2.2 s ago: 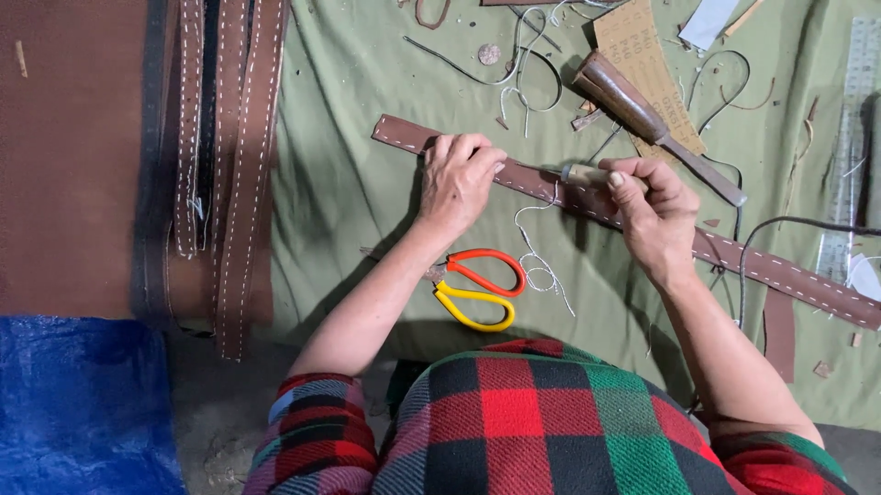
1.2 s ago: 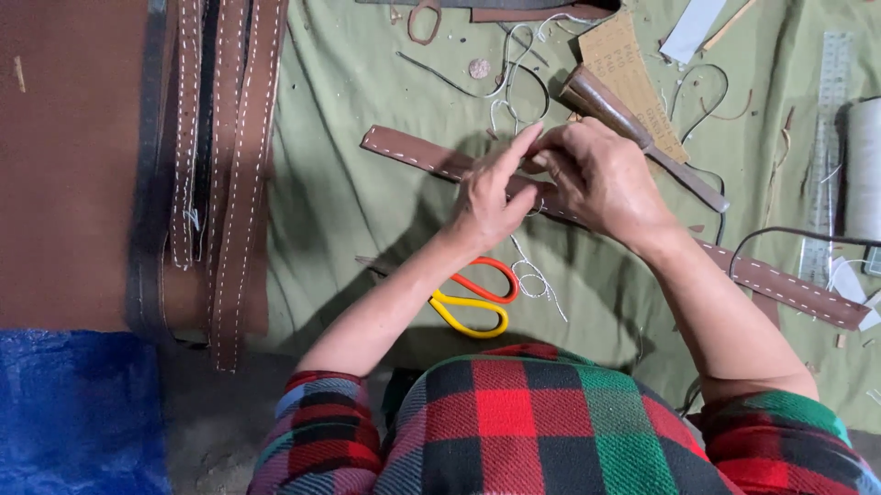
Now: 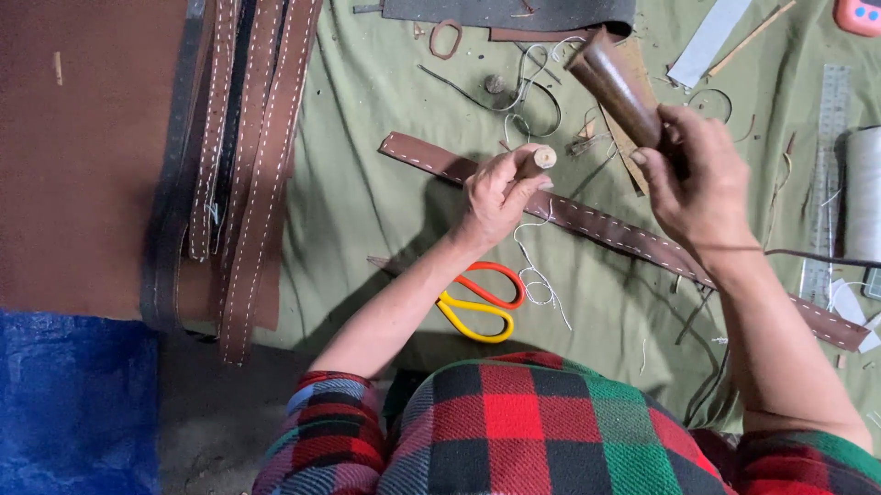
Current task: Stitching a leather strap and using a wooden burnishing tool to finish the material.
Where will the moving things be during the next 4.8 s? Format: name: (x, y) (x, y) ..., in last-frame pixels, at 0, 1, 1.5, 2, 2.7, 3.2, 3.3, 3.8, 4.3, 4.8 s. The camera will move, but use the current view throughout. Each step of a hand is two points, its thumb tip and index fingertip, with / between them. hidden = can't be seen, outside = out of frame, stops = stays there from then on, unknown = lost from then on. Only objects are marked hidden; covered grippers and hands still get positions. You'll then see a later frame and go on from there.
wooden-handled awl: (537, 162) (542, 175) (545, 176) (528, 186) (545, 178) (538, 179) (537, 181) (579, 187) (556, 221) (570, 191)
dark wooden mallet tool with flat metal shank: (639, 121) (836, 130) (586, 150) (574, 180) (639, 126) (631, 154) stops
brown leather strap with white stitching: (614, 234) (614, 234) (614, 234) (614, 234) (614, 234) (614, 234) (614, 234) (592, 212) (637, 225) (585, 210)
left hand: (545, 178)/(537, 152) (549, 187)/(548, 158) (550, 187)/(553, 164) (540, 185)/(540, 178) (554, 191)/(551, 169) (546, 188)/(543, 171) (532, 187)/(529, 172) (500, 185)/(500, 180) stops
right hand: (639, 151)/(662, 115) (736, 199)/(721, 178) (645, 201)/(663, 141) (588, 217)/(589, 160) (636, 159)/(649, 118) (530, 198)/(536, 149) (531, 194)/(533, 160) (603, 181)/(608, 176) (541, 236)/(540, 228) (576, 208)/(586, 191)

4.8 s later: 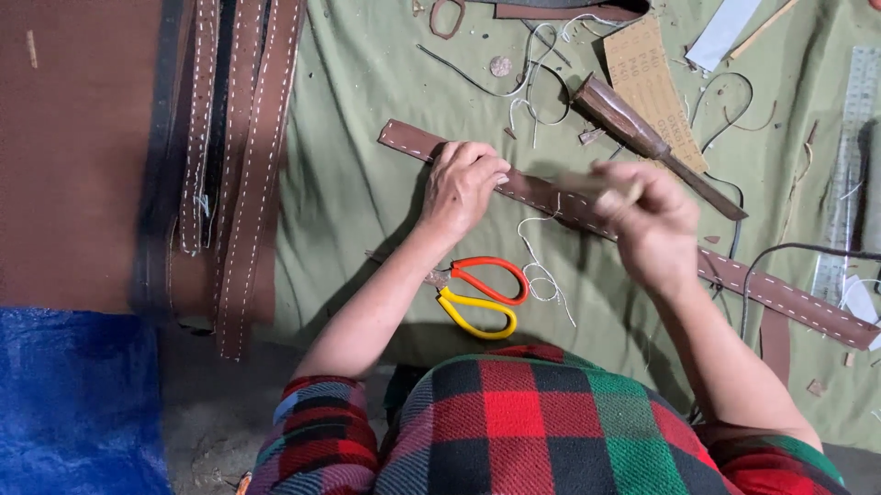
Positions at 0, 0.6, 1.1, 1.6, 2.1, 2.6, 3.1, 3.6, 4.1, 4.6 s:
wooden-handled awl: (581, 184) (582, 178) (581, 186) (586, 190) (558, 207) (590, 193) (589, 206) (591, 204) (596, 197) (576, 220)
brown leather strap with white stitching: (606, 220) (610, 215) (606, 223) (611, 224) (670, 252) (720, 286) (759, 337) (734, 349) (744, 354) (708, 267)
right hand: (586, 202)/(598, 184) (590, 188)/(603, 166) (596, 178)/(605, 167) (588, 190)/(600, 180) (557, 238)/(555, 218) (568, 199)/(580, 180) (564, 214)/(575, 198) (570, 211)/(580, 193) (581, 201)/(585, 183) (556, 236)/(568, 219)

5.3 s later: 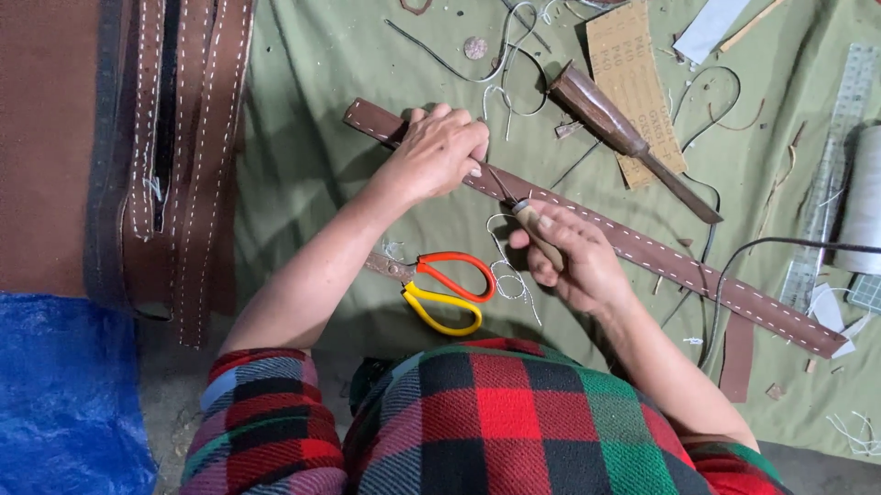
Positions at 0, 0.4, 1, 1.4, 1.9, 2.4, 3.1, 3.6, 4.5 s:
wooden-handled awl: (530, 223) (531, 223) (533, 220) (533, 214) (536, 210) (514, 227) (526, 219) (516, 217) (588, 251)
brown leather strap with white stitching: (600, 228) (600, 220) (602, 206) (588, 198) (576, 200) (570, 191) (550, 183) (558, 185) (576, 190)
right hand: (539, 223)/(524, 204) (521, 242)/(531, 200) (523, 235)/(532, 201) (531, 227)/(530, 199) (530, 230)/(537, 194) (519, 216)/(504, 213) (510, 238)/(523, 205) (508, 219)/(510, 209) (597, 264)/(574, 243)

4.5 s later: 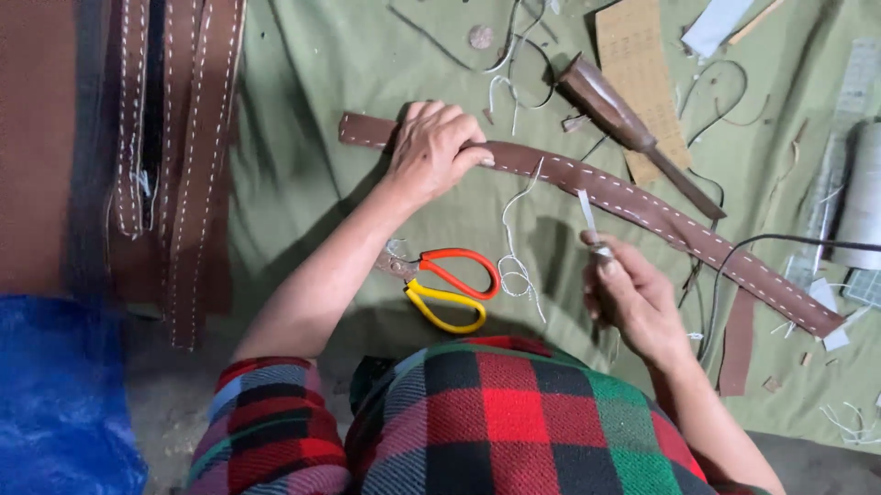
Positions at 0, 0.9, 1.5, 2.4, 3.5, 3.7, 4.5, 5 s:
wooden-handled awl: (599, 247) (529, 196) (520, 189) (502, 164) (488, 129) (500, 122) (497, 146) (483, 156)
dark wooden mallet tool with flat metal shank: (630, 131) (630, 131) (630, 131) (630, 131) (630, 131) (607, 113) (535, 114) (527, 143)
brown leather strap with white stitching: (606, 191) (572, 176) (564, 176) (604, 198) (490, 186) stops
left hand: (492, 156)/(474, 143) (462, 142)/(463, 142) (463, 143)/(459, 146) (461, 137)/(453, 149) (494, 147)/(498, 127) (509, 143)/(506, 118) (519, 148)/(516, 121) (509, 152)/(514, 135)
right hand: (609, 261)/(584, 239) (516, 206)/(520, 181) (508, 194)/(510, 173) (513, 183)/(498, 166) (486, 72)/(485, 58) (583, 132)/(611, 85) (537, 169)/(538, 68) (526, 175)/(536, 83)

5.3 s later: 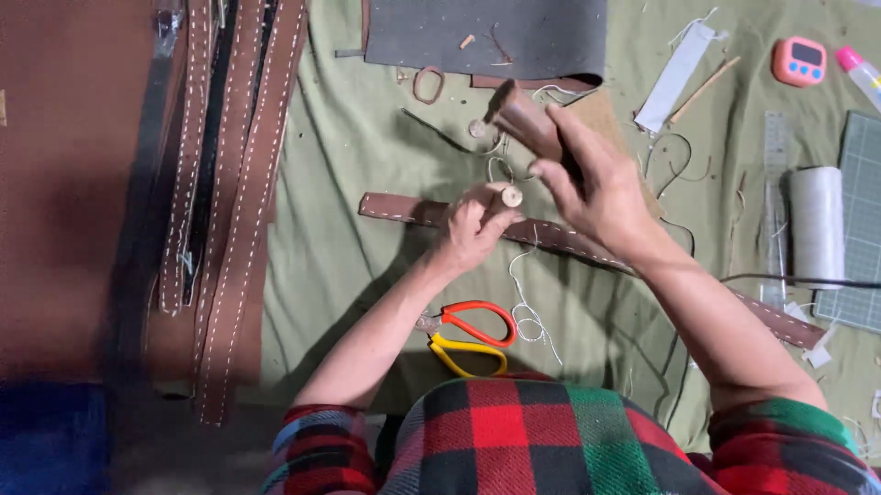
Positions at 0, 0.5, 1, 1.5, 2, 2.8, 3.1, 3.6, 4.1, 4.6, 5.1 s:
wooden-handled awl: (507, 201) (504, 200) (531, 197) (551, 211) (545, 226) (591, 192) (556, 205) (547, 205) (542, 197) (506, 200) (514, 216)
dark wooden mallet tool with flat metal shank: (557, 148) (539, 160) (559, 160) stops
brown leather strap with white stitching: (595, 249) (595, 249) (562, 235) (582, 246) (569, 244) (587, 246) (572, 242) (565, 239) (565, 240) (598, 251) (598, 251)
left hand: (517, 210)/(508, 194) (515, 208)/(510, 195) (470, 215)/(471, 206) (472, 214)/(471, 211) (469, 213)/(472, 212) (472, 216)/(472, 211) (471, 216)/(469, 206) (468, 215)/(469, 206) (469, 217)/(470, 203) (493, 211)/(499, 169) (513, 214)/(515, 196)
right hand: (533, 172)/(547, 109) (535, 167)/(532, 135) (533, 203)/(538, 172) (577, 217)/(582, 211) (570, 210)/(573, 209) (602, 195)/(612, 180) (569, 207)/(575, 195) (559, 201)/(565, 192) (534, 201)/(545, 181) (491, 217)/(498, 192) (826, 116)/(846, 66)

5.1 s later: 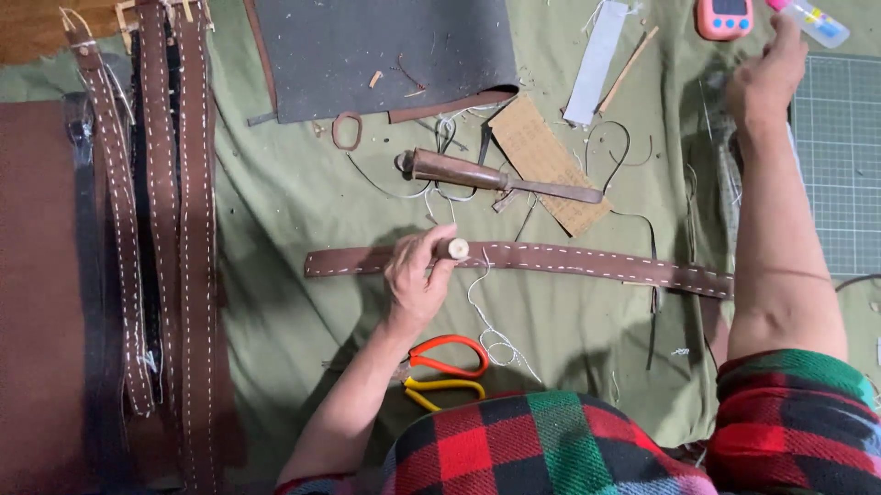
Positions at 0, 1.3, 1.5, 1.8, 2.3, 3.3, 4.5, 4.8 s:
wooden-handled awl: (453, 250) (437, 248) (427, 246) (406, 241) (407, 232) (407, 238) (493, 255) (476, 263)
dark wooden mallet tool with flat metal shank: (496, 179) (496, 179) (496, 179) (494, 178) (464, 147) (479, 165) (492, 181) (492, 181)
brown leather strap with white stitching: (557, 258) (557, 258) (557, 258) (557, 258) (557, 258) (557, 258) (528, 261) (585, 262)
left hand: (453, 248)/(449, 231) (445, 245)/(443, 233) (438, 245)/(436, 231) (440, 242)/(420, 229) (432, 248)/(416, 229) (434, 250)/(411, 230) (415, 256)/(417, 253) (413, 256)/(415, 253)
right hand: (765, 67)/(773, 12) (752, 75)/(767, 5) (690, 83)/(685, 51) (497, 200)/(499, 169) (482, 186)/(477, 139) (486, 186)/(481, 157) (497, 265)/(502, 244) (494, 278)/(484, 264)

